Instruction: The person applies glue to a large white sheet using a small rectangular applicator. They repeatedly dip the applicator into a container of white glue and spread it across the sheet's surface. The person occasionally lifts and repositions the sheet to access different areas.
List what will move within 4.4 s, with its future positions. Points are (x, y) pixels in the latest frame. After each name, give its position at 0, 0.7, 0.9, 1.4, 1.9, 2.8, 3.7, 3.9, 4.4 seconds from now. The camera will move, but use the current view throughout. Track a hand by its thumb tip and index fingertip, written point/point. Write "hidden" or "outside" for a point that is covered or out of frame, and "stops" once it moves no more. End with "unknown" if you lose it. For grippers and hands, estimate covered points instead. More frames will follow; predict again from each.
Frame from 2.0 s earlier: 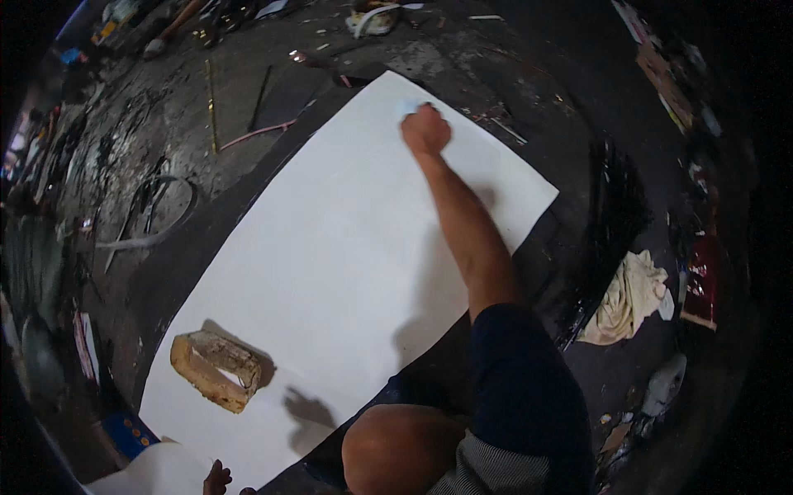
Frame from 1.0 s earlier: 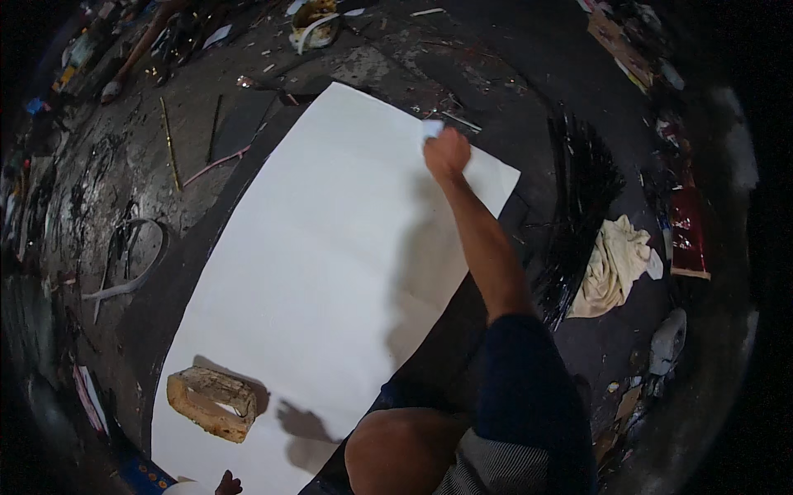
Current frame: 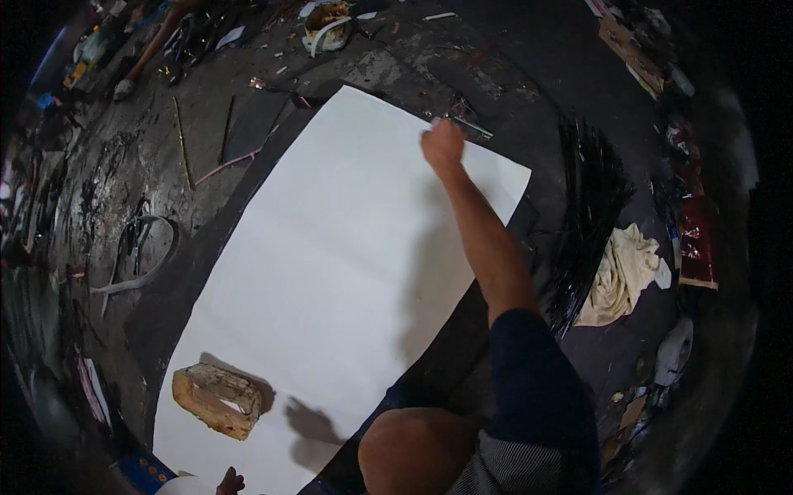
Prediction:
small rectangular glue applicator card: (437, 123) (366, 97) (400, 122) (503, 170) (388, 182) (226, 306) (202, 407) (201, 410) (214, 412)
left hand: outside/(231, 474) outside/(231, 481) outside/(232, 480) outside/(231, 481) outside outside outside stops
right hand: (428, 135)/(433, 137) (363, 112)/(372, 112) (403, 131)/(408, 131) (515, 181)/(520, 183) (379, 215)/(378, 209) (244, 292)/(240, 289) (224, 408)/(222, 405) (222, 410)/(225, 408) (230, 408)/(231, 407)

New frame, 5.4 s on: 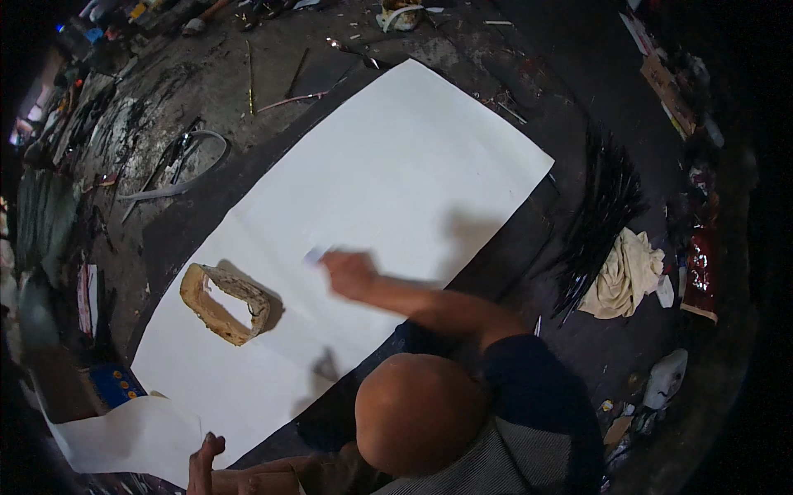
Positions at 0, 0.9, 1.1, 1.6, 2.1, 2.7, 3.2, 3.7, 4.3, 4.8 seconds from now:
small rectangular glue applicator card: (316, 257) (369, 137) (497, 132) (312, 242) (301, 291) (223, 307) (218, 302) (217, 292) (231, 311) (400, 260)
left hand: (248, 481)/(208, 442) (246, 467)/(208, 432) (248, 482)/(211, 448) (251, 488)/(214, 453) outside/(220, 484) outside outside outside outside outside/(228, 457)
right hand: (344, 263)/(336, 252) (371, 155)/(373, 156) (489, 135)/(492, 134) (335, 246)/(330, 241) (322, 277)/(326, 277) (232, 303)/(237, 299) (227, 301)/(231, 295) (231, 299)/(226, 291) (250, 305)/(245, 300) (412, 260)/(416, 255)

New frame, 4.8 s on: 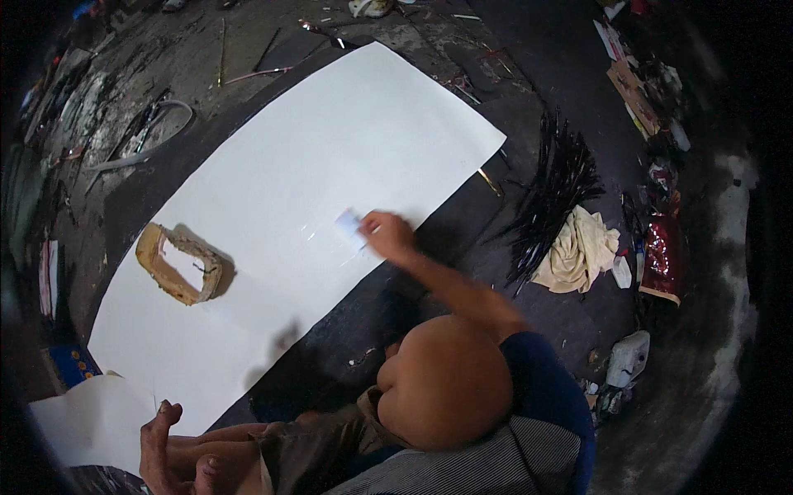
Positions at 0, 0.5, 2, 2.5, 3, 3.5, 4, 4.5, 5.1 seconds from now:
small rectangular glue applicator card: (352, 228) (371, 224) (504, 128) (328, 277) (289, 271) (400, 141) (487, 118) (269, 292) (312, 282)
left hand: (207, 456)/(165, 407) (212, 432)/(169, 378) (207, 422)/(167, 373) (213, 439)/(168, 391) (212, 436)/(171, 385) (204, 421)/(165, 370) (210, 397)/(172, 352) (219, 421)/(171, 373) (159, 462)/(124, 425)
right hand: (364, 228)/(368, 224) (384, 237)/(385, 239) (503, 142)/(509, 141) (352, 281)/(351, 281) (308, 274)/(306, 270) (416, 146)/(417, 146) (496, 131)/(497, 128) (288, 297)/(286, 293) (328, 277)/(331, 275)

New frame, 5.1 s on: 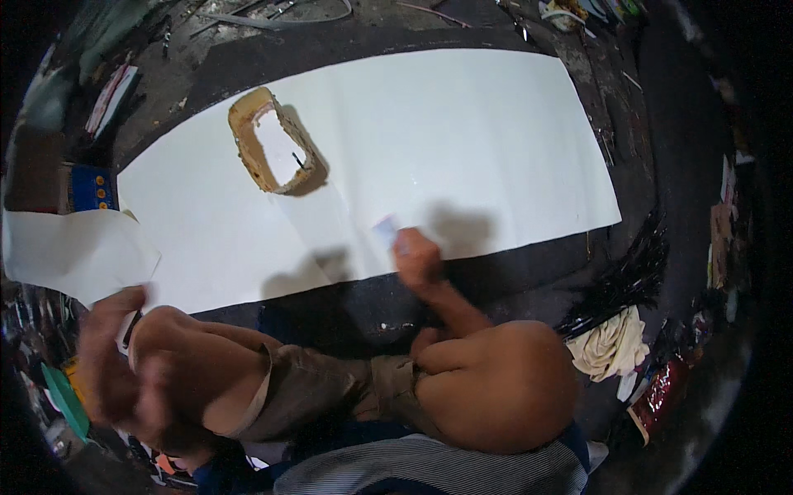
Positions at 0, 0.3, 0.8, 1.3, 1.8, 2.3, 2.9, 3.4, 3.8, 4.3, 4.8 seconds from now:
small rectangular glue applicator card: (388, 230) (485, 141) (488, 67) (457, 55) (395, 112) (410, 184) (621, 227) (621, 248) (621, 267) (477, 196) (362, 142)
curled white sheet: (81, 250) (81, 250) (81, 250) (81, 250) (81, 250) (81, 250) (67, 272) (73, 244) (69, 254) (59, 283) (84, 272)
left hand: (155, 374)/(125, 306) (153, 365)/(144, 357) (252, 380)/(245, 376) (237, 335)/(229, 331) (225, 335)/(217, 330) (212, 340)/(204, 331) (157, 301)/(166, 303) (142, 289)/(146, 293) (119, 355)/(117, 361) (107, 381)/(106, 386) (128, 340)/(129, 341)
right hand: (406, 234)/(410, 234) (476, 161)/(479, 164) (478, 77)/(480, 76) (467, 72)/(469, 74) (410, 124)/(409, 124) (423, 200)/(425, 196) (628, 235)/(631, 233) (662, 331)/(666, 332) (596, 263)/(601, 259) (481, 200)/(488, 200) (368, 140)/(375, 141)

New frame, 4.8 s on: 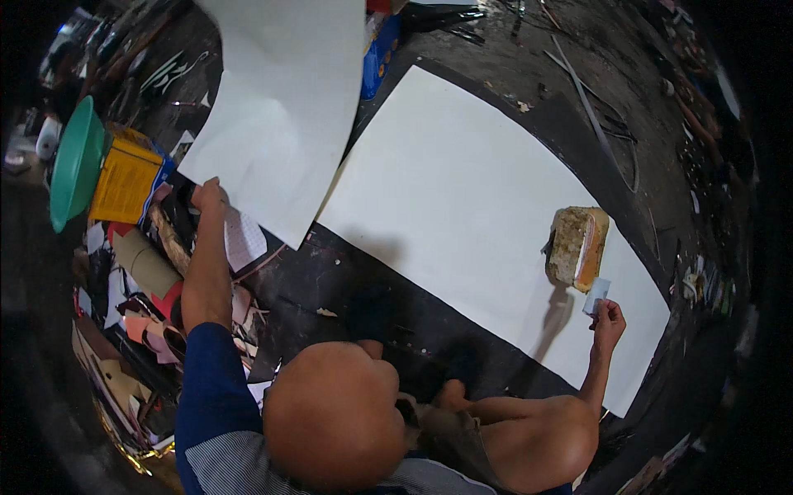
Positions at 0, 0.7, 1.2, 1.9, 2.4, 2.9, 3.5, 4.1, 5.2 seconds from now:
small rectangular glue applicator card: (597, 297) (603, 308) (600, 298) (613, 284) (583, 237) (584, 249) (516, 240) (473, 233) (606, 235)
crusty tan glue container: (577, 247) (577, 247) (577, 247) (577, 247) (577, 247) (581, 242) (497, 240) (458, 246) (458, 246)
curled white sheet: (285, 87) (236, 111) (240, 58) (286, 36) stops
left hand: (217, 176)/(216, 177) (141, 126)/(135, 122) (150, 163)/(145, 155) (167, 160)/(159, 157) (555, 233)/(535, 199) (566, 249)/(558, 223) (484, 254)/(465, 218) (436, 244)/(411, 210) (380, 177)/(365, 141)
right hand: (602, 302)/(601, 304) (608, 312)/(607, 314) (608, 301)/(606, 306) (619, 294)/(617, 299) (578, 253)/(577, 253) (583, 263)/(586, 264) (519, 262)/(524, 259) (485, 243)/(489, 237) (600, 230)/(601, 235)

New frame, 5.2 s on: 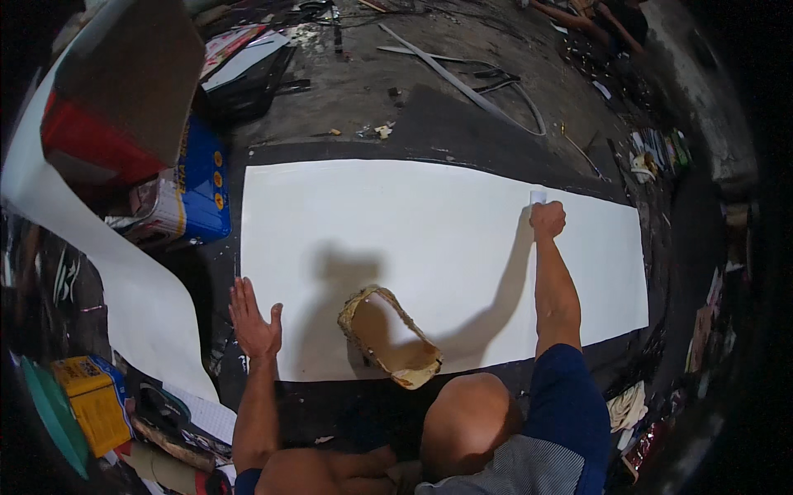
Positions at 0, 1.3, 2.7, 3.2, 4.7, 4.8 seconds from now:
small rectangular glue applicator card: (538, 199) (271, 156) (503, 175) (266, 225) (402, 330) (398, 333)
left hand: (282, 302)/(248, 277) (286, 299)/(251, 276) (275, 301)/(246, 278) (281, 305)/(252, 283) (399, 346)/(348, 309) (392, 348)/(343, 311)
right hand: (530, 199)/(533, 202) (268, 174)/(273, 173) (494, 186)/(495, 188) (275, 213)/(277, 211) (421, 346)/(422, 335) (417, 347)/(420, 337)

